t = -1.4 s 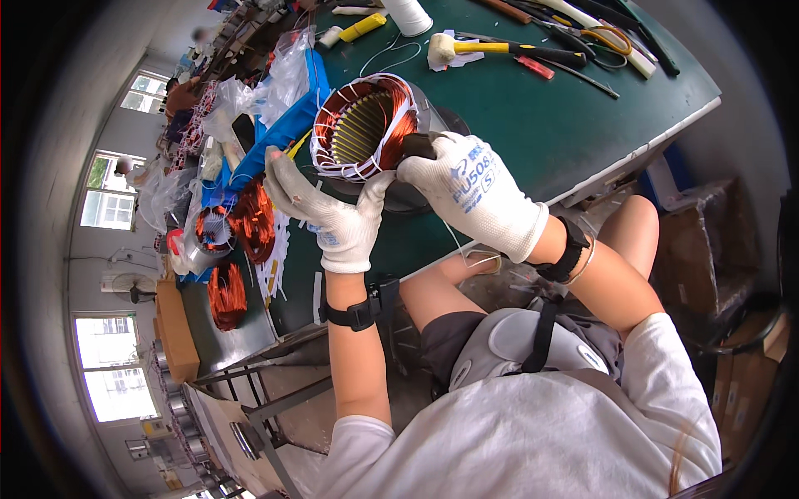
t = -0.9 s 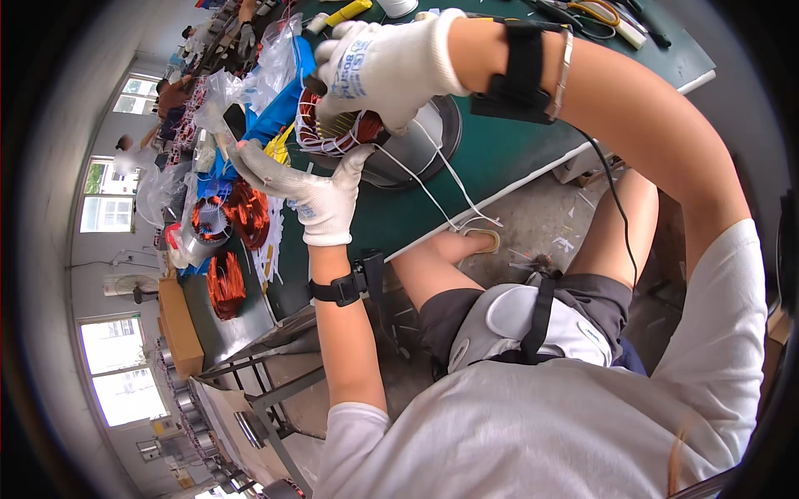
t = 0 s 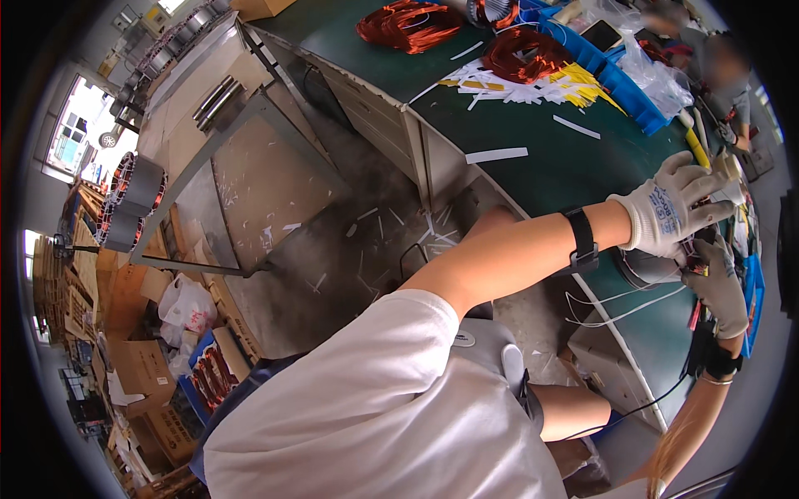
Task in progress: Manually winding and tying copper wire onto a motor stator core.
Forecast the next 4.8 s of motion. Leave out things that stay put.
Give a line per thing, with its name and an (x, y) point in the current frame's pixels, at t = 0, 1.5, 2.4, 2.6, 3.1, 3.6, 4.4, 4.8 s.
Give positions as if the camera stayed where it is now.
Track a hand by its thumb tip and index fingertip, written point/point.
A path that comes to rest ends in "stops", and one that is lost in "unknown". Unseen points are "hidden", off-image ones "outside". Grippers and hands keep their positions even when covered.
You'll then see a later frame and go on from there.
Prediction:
motor stator with copper windings: (668, 249) (688, 239) (692, 241) (691, 240) (690, 236) (695, 242) (689, 240) (689, 240)
white lacing cord: (612, 309) (660, 303) (581, 349) (616, 317) (661, 286) (691, 291) (677, 359) (647, 314)
dark-handled lacing hook: (694, 259) hidden hidden hidden (657, 314) (673, 309) (694, 302) (720, 216)
left hand: (681, 266)/(728, 215) (672, 267)/(690, 260) (669, 260)/(689, 247) (666, 257)/(687, 246) (667, 256)/(686, 251) (672, 263)/(688, 251) (671, 253)/(682, 230) (669, 246)/(713, 174)
right hand: (690, 280)/(696, 240) (681, 326)/(686, 311) (604, 470)/(608, 463) (647, 381)/(649, 373) (642, 308)/(647, 290) (682, 322)/(667, 310) (670, 296)/(696, 275) (690, 262)/(705, 220)

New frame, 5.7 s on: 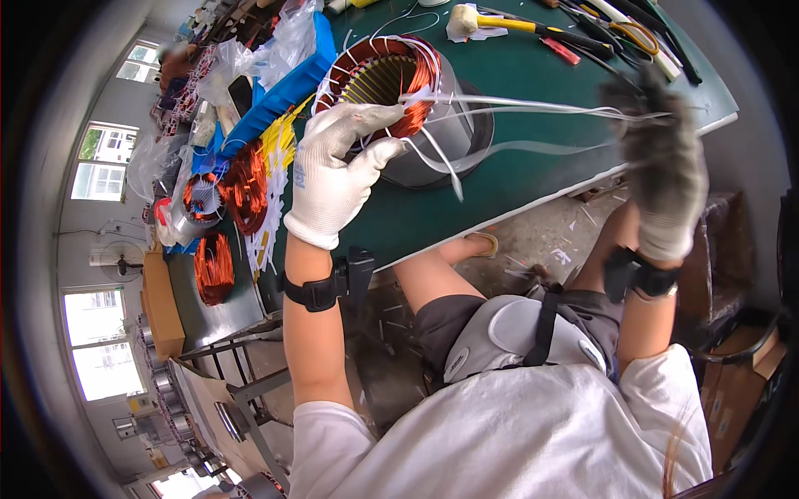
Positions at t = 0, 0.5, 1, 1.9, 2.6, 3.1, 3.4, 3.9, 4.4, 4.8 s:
motor stator with copper windings: (392, 100) (389, 101) (394, 101) (407, 102) (403, 106) (392, 97) (380, 117) (393, 104) (393, 103) (384, 103)
white lacing cord: (512, 110) (444, 190) (446, 160) (506, 217) (515, 228) (564, 142) (479, 189) (443, 140) (593, 120) (473, 150)
dark-handled lacing hook: (624, 94) (458, 106) (473, 171) (502, 90) (466, 100) (445, 106) (455, 113) (468, 125) (445, 75) (423, 36)
left hand: (402, 147)/(396, 117) (402, 145)/(395, 116) (405, 142)/(401, 118) (426, 135)/(394, 106) (402, 147)/(389, 111) (411, 148)/(375, 92) (404, 144)/(247, 116) (400, 145)/(398, 114) (411, 146)/(401, 117) (406, 143)/(403, 121)
right hand: (645, 147)/(630, 127) (438, 148)/(458, 96) (450, 190)/(441, 165) (484, 157)/(468, 151) (505, 75)/(476, 40) (451, 150)/(414, 110) (449, 124)/(396, 91) (483, 137)/(470, 119) unknown

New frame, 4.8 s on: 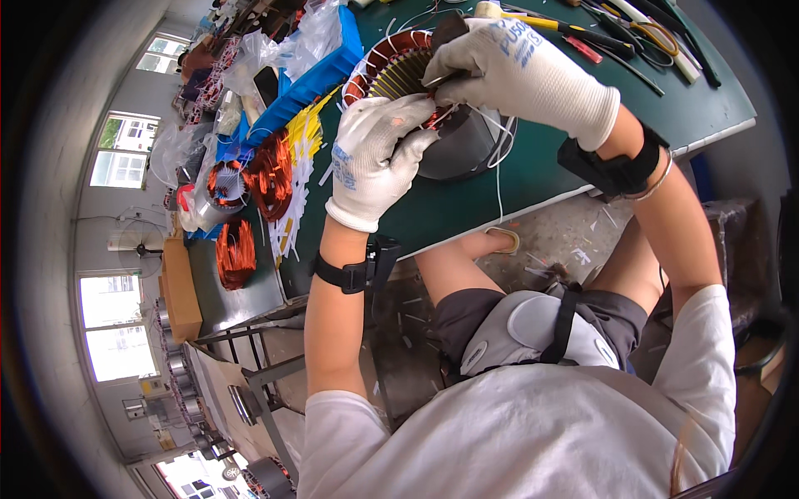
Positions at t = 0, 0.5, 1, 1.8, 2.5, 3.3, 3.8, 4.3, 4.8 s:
white lacing cord: (497, 143) (452, 112) (479, 224) (500, 154) (471, 190) (455, 133) (515, 112) (452, 115) (435, 219)
dark-handled lacing hook: (449, 31) (485, 110) (523, 98) (580, 85) (552, 108) (517, 139) (594, 93) (475, 102) (477, 131)
left hand: (433, 134)/(430, 113) (427, 137)/(434, 115) (431, 128)/(429, 120) (435, 133)/(417, 103) (410, 126)/(373, 34) (429, 129)/(422, 95) (426, 132)/(423, 96) (429, 134)/(427, 98) (424, 128)/(430, 103)
right hand: (451, 99)/(432, 69) (469, 140)/(477, 102) (481, 110)/(457, 141) (563, 120)/(539, 81) (409, 60)/(398, 22) (532, 157)/(520, 146) (621, 135)/(601, 116) (457, 138)/(470, 88) (460, 100)/(437, 111)

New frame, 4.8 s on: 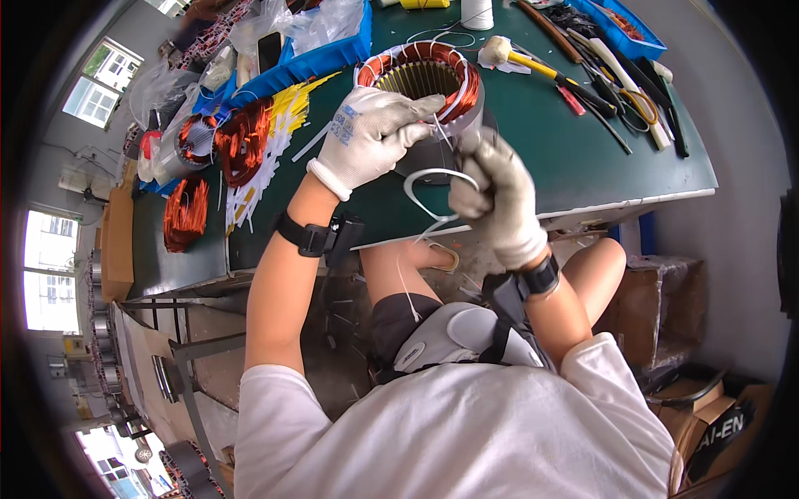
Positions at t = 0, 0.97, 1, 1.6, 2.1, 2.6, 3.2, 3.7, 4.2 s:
white lacing cord: (424, 206) (553, 226) (553, 228) (466, 166) (448, 145) (539, 183) (473, 172) (472, 165) (471, 158)
dark-handled lacing hook: (481, 140) (469, 120) (460, 123) (447, 64) (519, 139) (667, 220) (475, 61) (471, 58) (479, 48)
left hand: (424, 128)/(437, 108) (427, 128)/(423, 103) (426, 127)/(424, 102) (423, 118)/(387, 28) (422, 128)/(435, 116) (426, 127)/(433, 108) (425, 134)/(442, 121) (422, 138)/(447, 130) (430, 134)/(444, 113)
right hand: (475, 111)/(452, 115) (451, 152)/(438, 118) (445, 151)/(432, 117) (432, 78)/(426, 63) (491, 181)/(479, 169) (679, 223)/(673, 210) (449, 102)/(447, 94) (453, 109)/(451, 105) (449, 89)/(451, 86)

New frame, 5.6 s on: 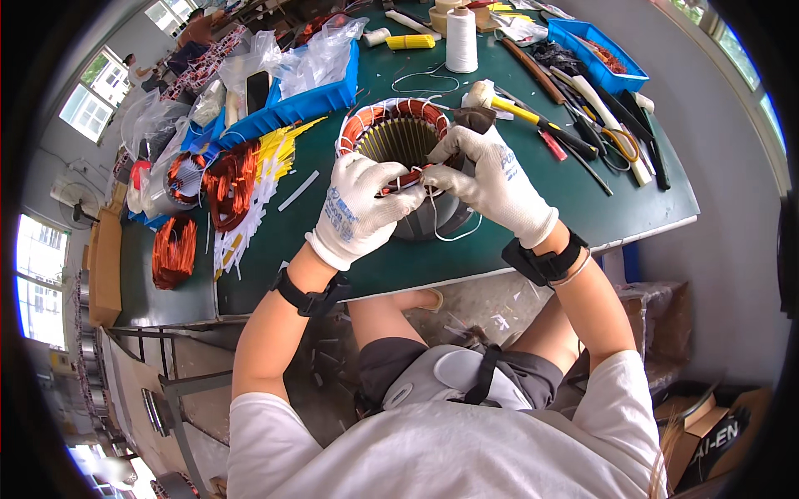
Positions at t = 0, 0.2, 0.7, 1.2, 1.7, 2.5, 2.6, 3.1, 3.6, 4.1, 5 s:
white lacing cord: (442, 227) (443, 228) (426, 235) (445, 276) (424, 221) (480, 274) (469, 249) (449, 240) (419, 224) (519, 205) (458, 283)
dark-handled lacing hook: (472, 120) (488, 126) (459, 243) hidden hidden (438, 178) (433, 115) (412, 100) (462, 211) (656, 226) (471, 178)
left hand: (396, 199)/(420, 199) (389, 198)/(414, 192) (388, 202)/(406, 194) (387, 193)/(411, 195) (418, 190)/(411, 172) (402, 190)/(383, 124) (395, 180)/(337, 107) (395, 181)/(311, 98) (401, 190)/(414, 143) (398, 193)/(411, 170) (397, 192)/(408, 179)
right hand: (429, 180)/(443, 164) (434, 186)/(444, 160) (428, 264)/(421, 255) (449, 257)/(431, 262) (433, 253)/(416, 255) (432, 228)/(415, 197) (438, 171)/(416, 139) (391, 185)/(393, 112) (459, 231)/(447, 224) (673, 245)/(668, 211) (463, 164)/(445, 176)

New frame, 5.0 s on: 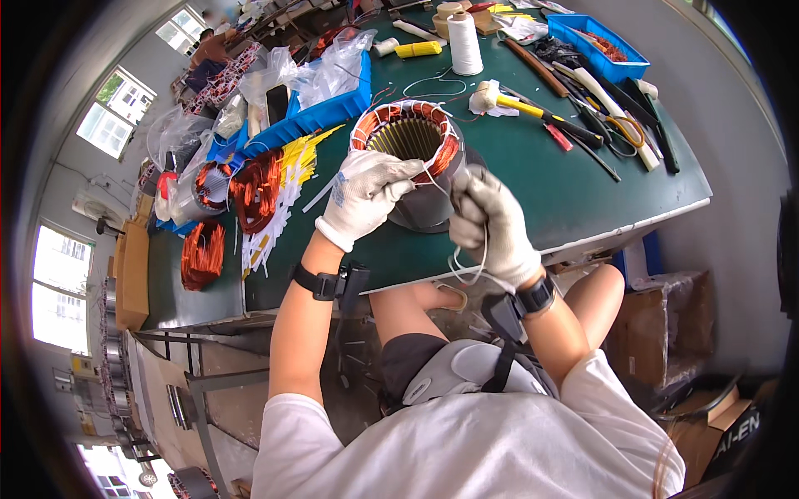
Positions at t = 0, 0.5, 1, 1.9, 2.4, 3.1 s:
white lacing cord: (464, 262) (487, 273) (479, 287) (441, 213) (445, 197) (430, 220)
dark-handled lacing hook: (469, 165) (475, 192) (456, 171) (423, 126) (470, 192) (452, 171)
left hand: (408, 185)/(417, 172) (436, 192)/(421, 169) (416, 180)/(398, 119) (408, 183)/(397, 117) (417, 183)/(417, 144) (417, 190)/(420, 170)
right hand: (461, 152)/(447, 165) (477, 235)/(462, 242) (450, 200)/(435, 156) (426, 140)/(415, 122) (471, 207)/(457, 188) (440, 186)/(455, 149)

